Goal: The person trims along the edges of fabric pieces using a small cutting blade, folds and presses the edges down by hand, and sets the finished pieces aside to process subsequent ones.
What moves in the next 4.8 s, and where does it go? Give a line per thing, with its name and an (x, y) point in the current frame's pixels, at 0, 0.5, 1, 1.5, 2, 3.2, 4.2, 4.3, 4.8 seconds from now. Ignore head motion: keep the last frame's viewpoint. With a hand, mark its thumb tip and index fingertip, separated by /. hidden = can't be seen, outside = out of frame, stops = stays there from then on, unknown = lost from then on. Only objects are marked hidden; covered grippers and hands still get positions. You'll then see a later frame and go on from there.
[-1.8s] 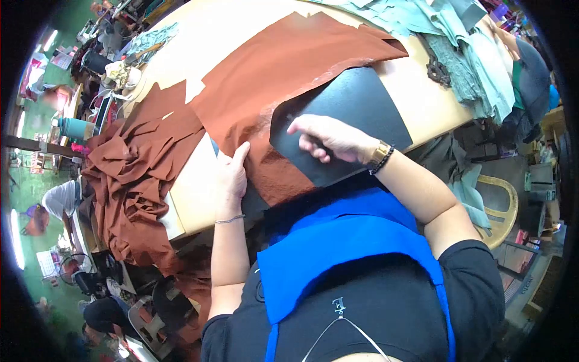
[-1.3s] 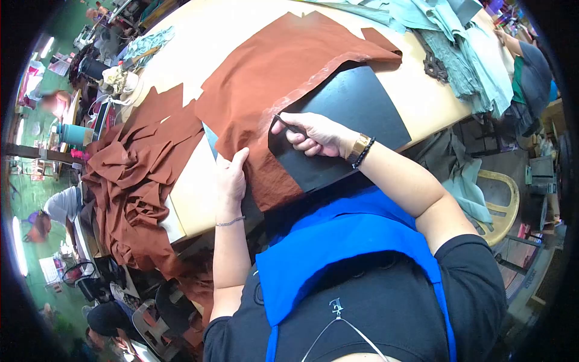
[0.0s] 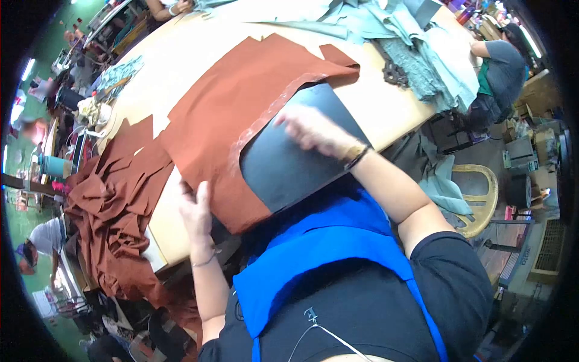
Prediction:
rust-brown fabric piece: (233, 104) (234, 95) (201, 117) (200, 118) (195, 121) (195, 124) (231, 135) (232, 138) (277, 187)
small black thread snips: (289, 124) (288, 120) (286, 116) (285, 112) (283, 112) (283, 115) (376, 76) stops
left hand: (203, 183)/(188, 167) (230, 142)/(211, 119) (257, 127)/(250, 119) (250, 117)/(248, 118) (249, 117)/(248, 119) (250, 118)/(247, 119) (224, 92)/(196, 79) (232, 136)/(212, 105) (299, 163)/(292, 138)
right hand: (283, 113)/(279, 125) (345, 54)/(346, 48) (317, 72)/(310, 86) (280, 102)/(271, 114) (280, 101)/(273, 114) (278, 103)/(272, 117) (284, 161)/(285, 118) (304, 139)/(300, 109) (352, 80)/(339, 79)

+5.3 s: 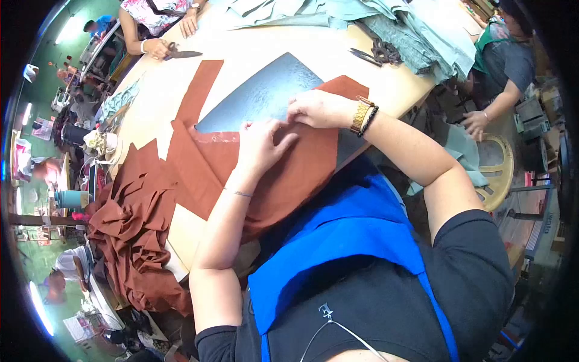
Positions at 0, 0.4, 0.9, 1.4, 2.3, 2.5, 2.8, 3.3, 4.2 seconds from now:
rust-brown fabric piece: (288, 176) (278, 175) (271, 178) (259, 177) (260, 183) (283, 155) (303, 140) (301, 145) (304, 158)
left hand: (294, 137)/(286, 127) (261, 140)/(271, 135) (254, 142)/(264, 136) (234, 138)/(242, 132) (216, 173)/(203, 164) (255, 193)/(238, 168) (301, 195)/(286, 160) (263, 146)/(260, 137) (263, 151)/(260, 143)
right hand: (296, 121)/(290, 120) (307, 125)/(298, 125) (299, 141)/(290, 130) (288, 142)/(275, 131) (322, 142)/(317, 134) (301, 69)/(289, 60) (289, 102)/(276, 92) (282, 107)/(267, 103) (278, 151)/(262, 130)

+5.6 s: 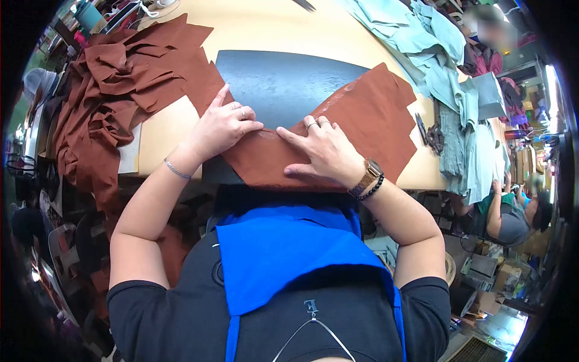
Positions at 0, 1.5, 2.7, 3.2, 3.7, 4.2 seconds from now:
rust-brown fabric piece: (348, 127) (91, 288) hidden hidden hidden hidden
rust-brown fabric piece: hidden hidden (130, 58) (323, 96) (309, 101) (423, 169)
left hand: (248, 127)/(257, 127) (64, 323)/(68, 321) (122, 35)/(122, 35) (297, 176)/(307, 173) (292, 93)/(289, 74) (164, 16)/(187, 17)
right hand: (287, 170)/(282, 130) (296, 132)/(296, 105) (294, 133)/(301, 108) (335, 104)/(361, 82) (330, 104)/(338, 89) (507, 143)/(512, 144)

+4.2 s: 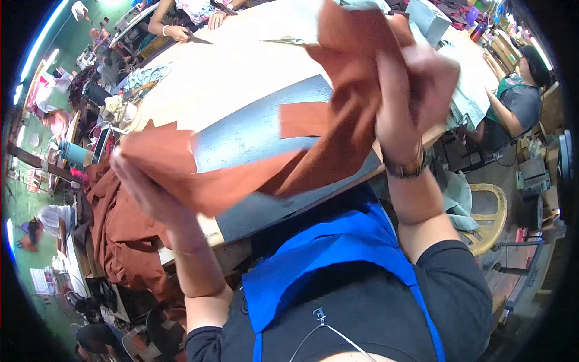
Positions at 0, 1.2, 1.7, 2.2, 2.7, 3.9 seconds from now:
rust-brown fabric piece: (326, 149) (285, 121) (282, 116) (278, 102) (284, 98) (276, 106)
small black thread snips: hidden (376, 87) (285, 103) (278, 120) (271, 142) (262, 156)
left hand: (126, 154)/(140, 145) (229, 165)/(215, 161) (243, 188)/(230, 190) (249, 170)/(245, 161) (245, 155)/(238, 145) (232, 157)/(225, 142)
right hand: (383, 62)/(395, 55) (372, 87)/(371, 83) (279, 113)/(286, 99) (279, 109)/(276, 110) (258, 154)/(265, 148) (261, 146)/(255, 164)

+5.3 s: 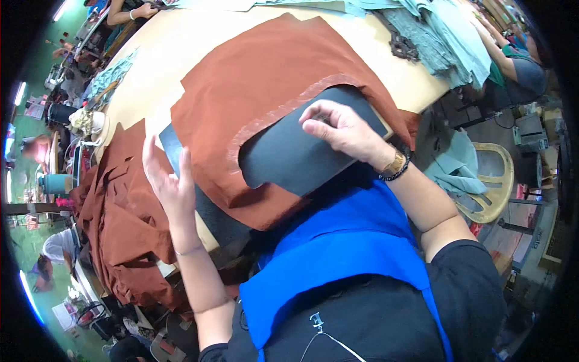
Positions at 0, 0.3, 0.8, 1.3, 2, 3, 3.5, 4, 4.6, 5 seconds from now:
rust-brown fabric piece: (258, 77) (257, 68) (193, 101) (185, 105) (179, 110) (133, 158) (194, 111) (232, 140) (236, 175) (254, 159)
small black thread snips: (318, 119) (333, 113) (305, 107) (279, 103) (276, 103) (358, 58) (389, 45) (394, 61) stops
left hand: (182, 150)/(152, 133) (242, 130)/(222, 105) (250, 119)/(242, 110) (240, 108)/(237, 109) (238, 107)/(236, 108) (300, 249)/(283, 236) (242, 149)/(228, 106) (240, 141)/(207, 109) (290, 148)/(275, 117) (315, 140)/(293, 106)
right hand: (300, 126)/(303, 126) (319, 121)/(320, 117) (301, 88)/(286, 106) (268, 85)/(258, 101) (270, 90)/(262, 107) (295, 82)/(287, 98) (375, 44)/(382, 35) (314, 120)/(311, 90) (350, 94)/(348, 86) (306, 94)/(294, 90)

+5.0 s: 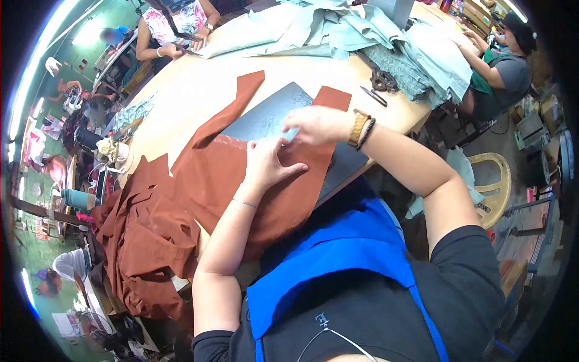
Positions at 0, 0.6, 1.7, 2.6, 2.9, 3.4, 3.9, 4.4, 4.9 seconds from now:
rust-brown fabric piece: (258, 186) (269, 190) (260, 192) (279, 185) (300, 174) (299, 172) (306, 174) (304, 178) (298, 186)
left hand: (307, 170)/(288, 144) (261, 152)/(270, 149) (243, 148)/(250, 144) (263, 196)/(239, 176) (282, 206)/(266, 166) (281, 204)/(254, 172) (273, 171)/(272, 165) (273, 170)/(273, 163) (271, 171)/(264, 159)
right hand: (297, 134)/(288, 131) (304, 144)/(296, 144) (286, 152)/(268, 144) (317, 122)/(308, 121) (298, 134)/(292, 120) (302, 139)/(293, 124) (303, 139)/(290, 132) (297, 155)/(293, 124) (289, 172)/(279, 148)

